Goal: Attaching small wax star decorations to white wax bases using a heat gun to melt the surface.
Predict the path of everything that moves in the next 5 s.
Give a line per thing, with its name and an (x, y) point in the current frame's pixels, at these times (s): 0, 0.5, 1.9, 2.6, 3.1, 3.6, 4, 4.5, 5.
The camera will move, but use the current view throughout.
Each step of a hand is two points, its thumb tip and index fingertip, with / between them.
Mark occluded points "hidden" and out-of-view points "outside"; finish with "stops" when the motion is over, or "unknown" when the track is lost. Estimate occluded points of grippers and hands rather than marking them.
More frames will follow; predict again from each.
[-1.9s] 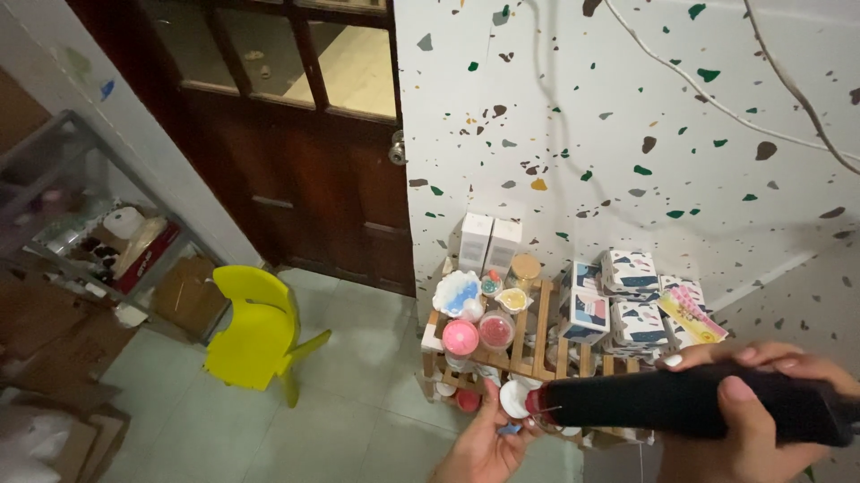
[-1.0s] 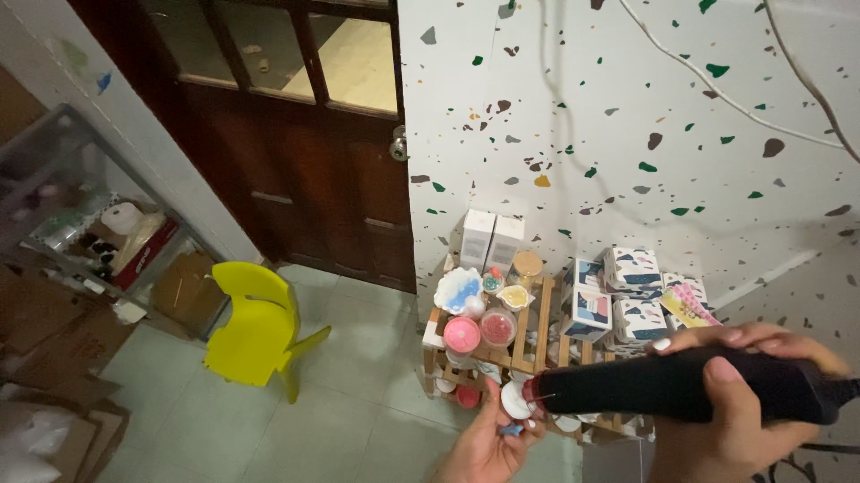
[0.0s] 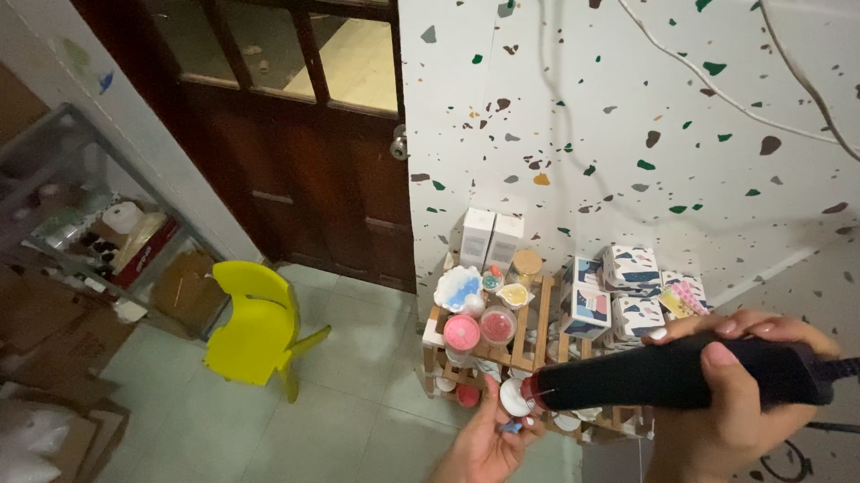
black heat gun with red nozzle: (679, 376) (675, 369) (663, 362) (663, 362) (664, 362) (669, 363) (697, 362) (736, 364) (667, 323)
right hand: (716, 348)/(773, 330) (713, 345)/(765, 325) (698, 334)/(746, 309) (703, 336)/(747, 313) (703, 336)/(747, 313) (707, 338)/(751, 316) (755, 336)/(795, 314) (776, 411)/(758, 407) (700, 358)/(676, 355)

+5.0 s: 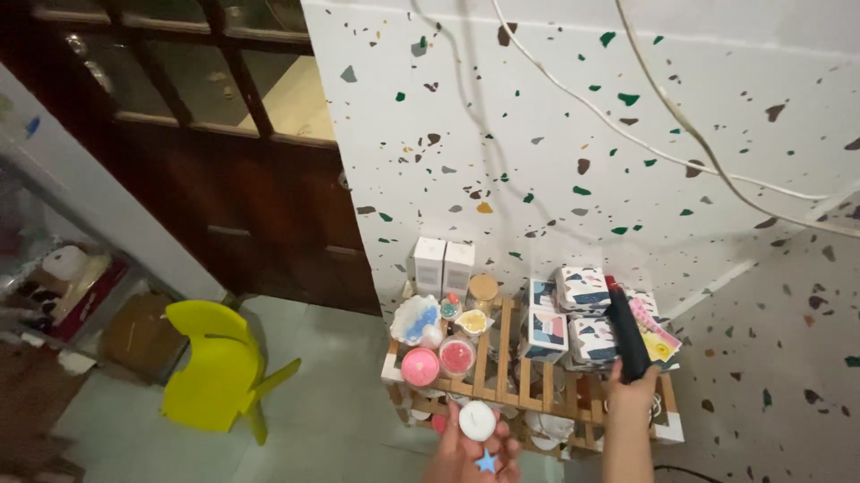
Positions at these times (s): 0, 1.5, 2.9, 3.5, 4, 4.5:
white round wax base: (477, 421) (457, 433) (457, 430) (445, 424) outside outside
small blue wax star: (485, 462) (453, 430) (451, 431) (444, 421) outside outside
left hand: (447, 402)/(496, 412) (431, 414)/(481, 410) (432, 412)/(478, 407) (420, 411)/(468, 399) (342, 478)/(370, 436) outside
right hand: (660, 363)/(638, 362) (471, 419)/(468, 419) (461, 422)/(461, 412) (458, 403)/(444, 390) outside/(355, 457) outside

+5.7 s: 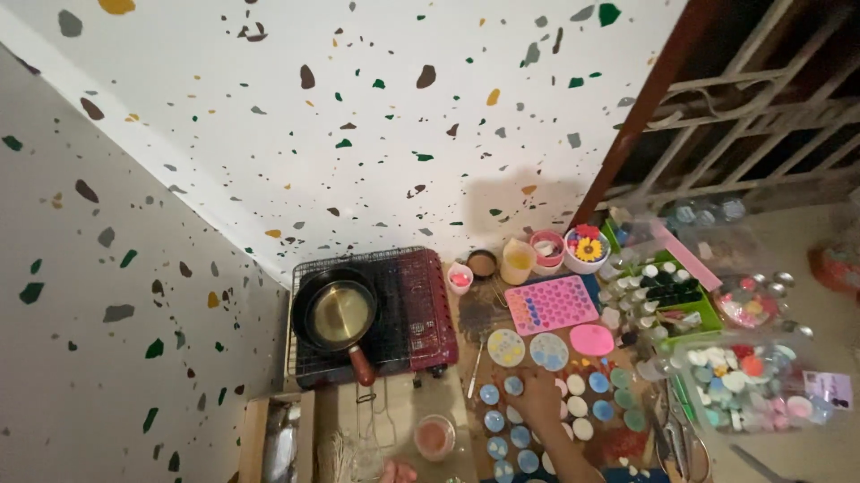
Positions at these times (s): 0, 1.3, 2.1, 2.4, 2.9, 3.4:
round white silicone mold: (548, 352) (533, 350) (520, 465) outside outside outside
left hand: (386, 453)/(410, 458) (400, 449)/(422, 456) outside/(516, 447) outside outside outside
right hand: (508, 394)/(517, 375) (522, 366)/(545, 340) outside/(578, 435) outside outside outside

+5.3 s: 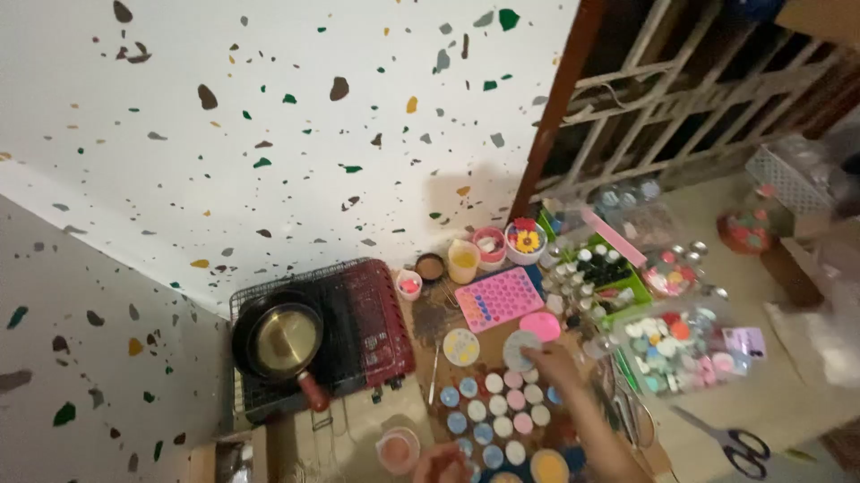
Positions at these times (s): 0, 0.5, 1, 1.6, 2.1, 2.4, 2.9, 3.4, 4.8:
round white silicone mold: (523, 352) (509, 352) (491, 346) stops
small blue wax shell: hidden hidden (513, 375) (496, 480) outside outside outside outside (464, 450)
right hand: (526, 350)/(531, 359) (514, 348)/(518, 337) (517, 377)/(502, 365) outside/(504, 475) outside outside outside outside (610, 364)/(613, 379)

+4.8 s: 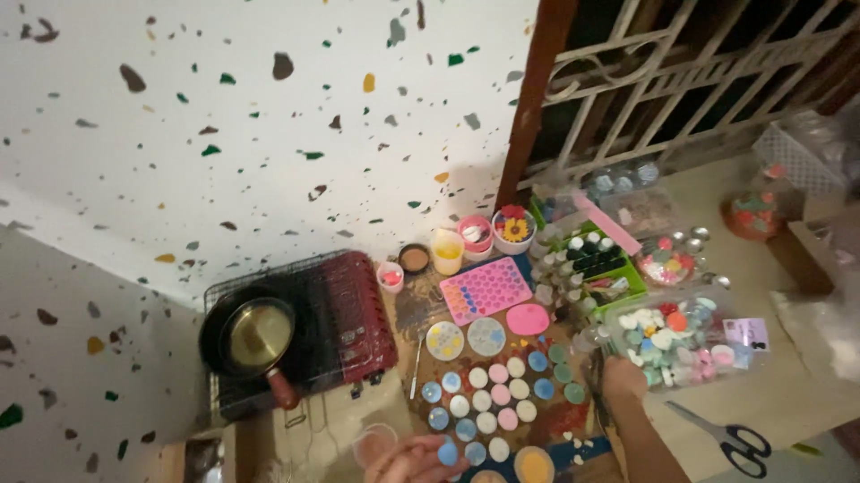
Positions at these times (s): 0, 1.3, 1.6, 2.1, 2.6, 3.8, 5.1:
small blue wax shell: (447, 452) outside outside outside outside outside (455, 481)
left hand: (416, 455)/(438, 445) outside/(475, 474) outside outside outside outside outside/(445, 470)
right hand: (613, 359)/(615, 375) outside outside outside outside outside outside

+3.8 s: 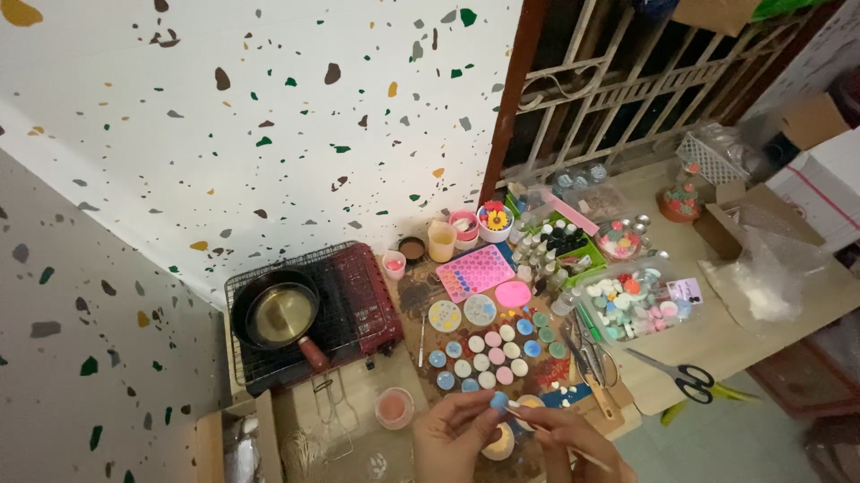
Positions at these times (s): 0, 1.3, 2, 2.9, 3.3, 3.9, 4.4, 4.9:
thin wooden stick: (564, 439) (542, 431) (531, 432) (531, 437) (533, 436) (535, 439) (578, 394) (597, 374)
right hand: (539, 434)/(550, 429) (526, 438)/(542, 415) (529, 456)/(526, 439) (513, 441)/(524, 439) (514, 435)/(529, 438) (518, 443)/(521, 431) (599, 443)/(605, 438) (598, 399)/(603, 394)

